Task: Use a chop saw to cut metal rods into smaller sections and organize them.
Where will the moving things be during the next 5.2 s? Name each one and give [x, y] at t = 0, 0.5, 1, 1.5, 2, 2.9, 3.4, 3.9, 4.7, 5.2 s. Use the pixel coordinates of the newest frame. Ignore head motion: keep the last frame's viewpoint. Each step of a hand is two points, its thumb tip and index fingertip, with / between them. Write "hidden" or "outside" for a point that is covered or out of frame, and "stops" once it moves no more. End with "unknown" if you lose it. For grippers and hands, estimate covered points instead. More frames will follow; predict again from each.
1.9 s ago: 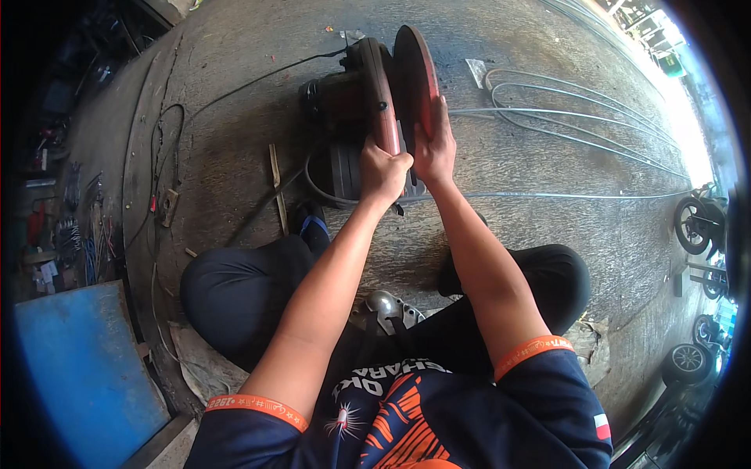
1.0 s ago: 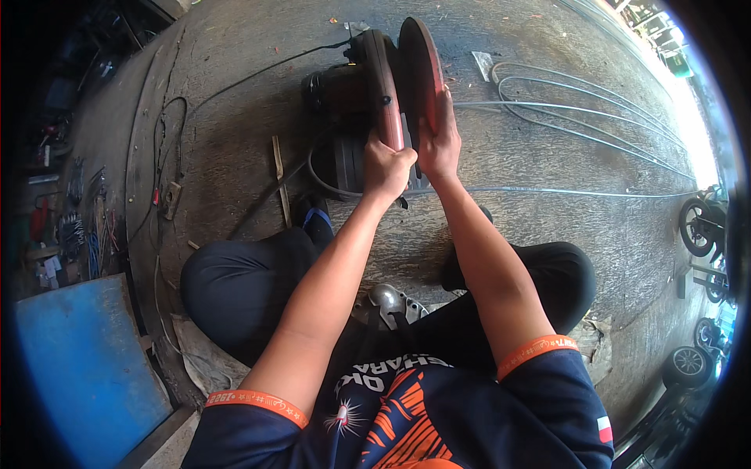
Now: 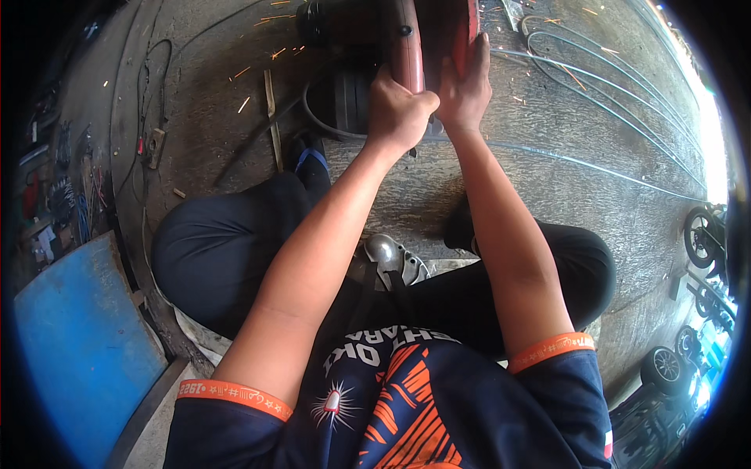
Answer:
left hand: [428, 94]/[416, 78] [426, 94]/[413, 78] [426, 93]/[415, 70] [427, 95]/[414, 76] [428, 94]/[418, 77] [427, 99]/[416, 81] [428, 99]/[417, 83] [426, 99]/[416, 84] [429, 101]/[420, 94] [431, 111]/[422, 98]

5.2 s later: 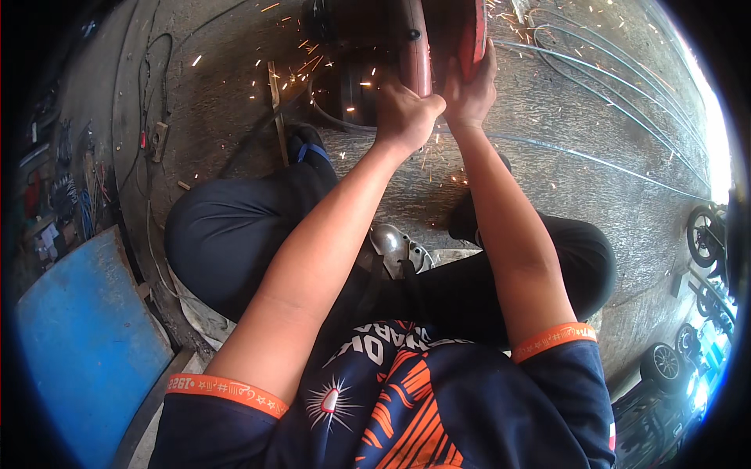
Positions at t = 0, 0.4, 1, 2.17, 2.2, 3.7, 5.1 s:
red chop saw: [413, 38] [413, 38] [413, 39] [413, 43] [412, 42] outside outside
left hand: [438, 105]/[428, 92] [434, 102]/[423, 86] [436, 104]/[426, 86] [437, 108]/[429, 86] [437, 107]/[429, 86] outside outside
right hand: [452, 61]/[490, 42] [450, 62]/[491, 42] [452, 64]/[492, 44] [451, 66]/[490, 47] [451, 66]/[490, 48] [426, 133]/[405, 131] [430, 132]/[406, 138]

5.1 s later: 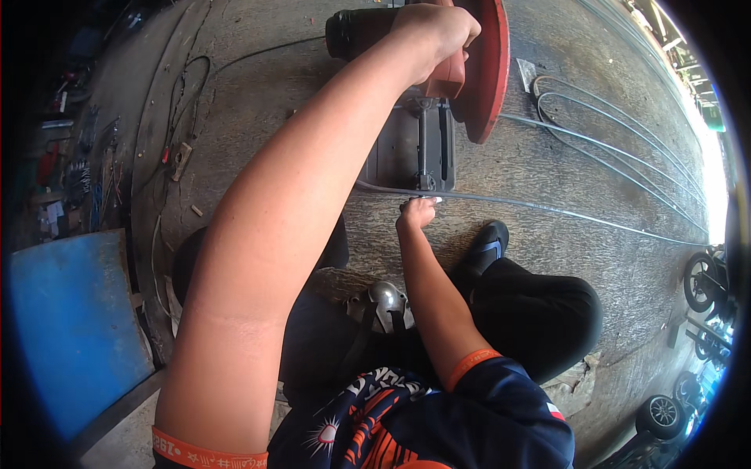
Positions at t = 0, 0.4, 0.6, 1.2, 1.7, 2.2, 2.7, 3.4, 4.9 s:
left hand: [470, 36]/[467, 42] [471, 37]/[467, 45] [471, 37]/[468, 47] [471, 34]/[468, 42] [479, 17]/[476, 30] [482, 13]/[479, 34] [479, 20]/[475, 29] [477, 20]/[472, 31] [452, 24]/outside
right hand: [435, 197]/[413, 201] [430, 199]/[419, 196] [406, 204]/[407, 197] [424, 209]/[414, 206] [424, 203]/[417, 202] [350, 253]/[351, 243] [356, 248]/[362, 247] [346, 257]/[348, 251] [383, 224]/[386, 210]

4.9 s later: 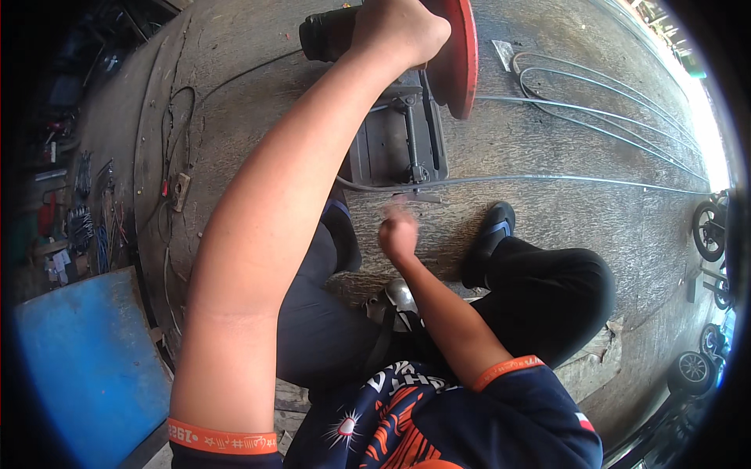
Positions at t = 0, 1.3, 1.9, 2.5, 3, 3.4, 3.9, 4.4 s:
red chop saw: [427, 64] [427, 63] [420, 55] [408, 27] [404, 30] [407, 27] [411, 33] [409, 22]
straight metal rod: [582, 107] [582, 107] [582, 107] [582, 107] [548, 95] [569, 100] stops
left hand: [422, 16]/outside [426, 14]/outside outside outside outside outside stops
right hand: [389, 222]/[390, 208] [356, 243]/[360, 236] [407, 217]/[404, 211] [482, 106]/[474, 98] [494, 104]/[489, 103] [498, 144]/[505, 146] [502, 189]/[513, 186] [491, 187]/[502, 182]

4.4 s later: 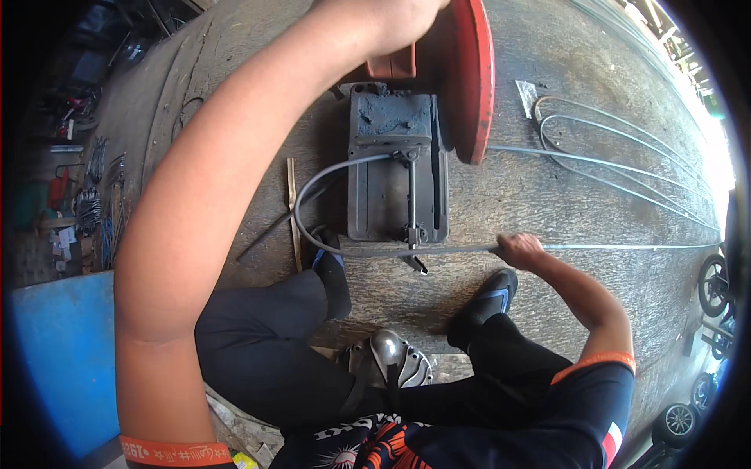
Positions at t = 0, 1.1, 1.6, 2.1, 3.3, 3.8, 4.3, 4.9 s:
red chop saw: [417, 70] [412, 82] [412, 82] [412, 82] [412, 82] [412, 82] [412, 82] [421, 87]
hook-shaped metal rod: [512, 247] [507, 272] [437, 272] [454, 188] [488, 150] [488, 159] [487, 198] [487, 198]
left hand: outside [247, 163]/[243, 168] [220, 198]/[243, 218] [263, 191]/[267, 215] [313, 161]/[314, 169] [328, 181]/[319, 180] [375, 203]/[371, 182] [470, 19]/[455, 15]
right hand: [491, 250]/[504, 244] [514, 247]/[522, 243] [538, 214]/[547, 213] [504, 181]/[510, 179] [516, 167]/[516, 169] [520, 169]/[517, 169] [447, 279]/[456, 275] [420, 252]/[410, 248]

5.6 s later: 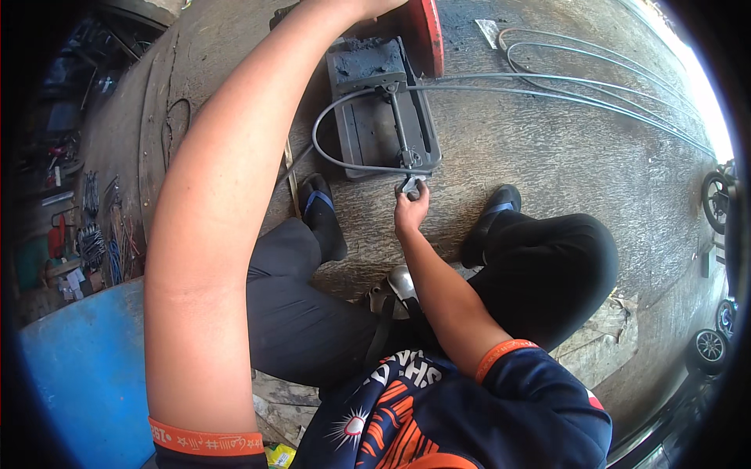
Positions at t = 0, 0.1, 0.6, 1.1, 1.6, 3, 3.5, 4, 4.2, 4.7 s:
right hand: [406, 186]/[415, 183] [412, 182]/[414, 180] [408, 184]/[415, 181] [410, 181]/[414, 179] [420, 182]/[408, 181] [415, 179]/[417, 178] [413, 178]/[414, 178] [421, 176]/[404, 175] [421, 178]/[404, 177] [399, 175]/[423, 174]

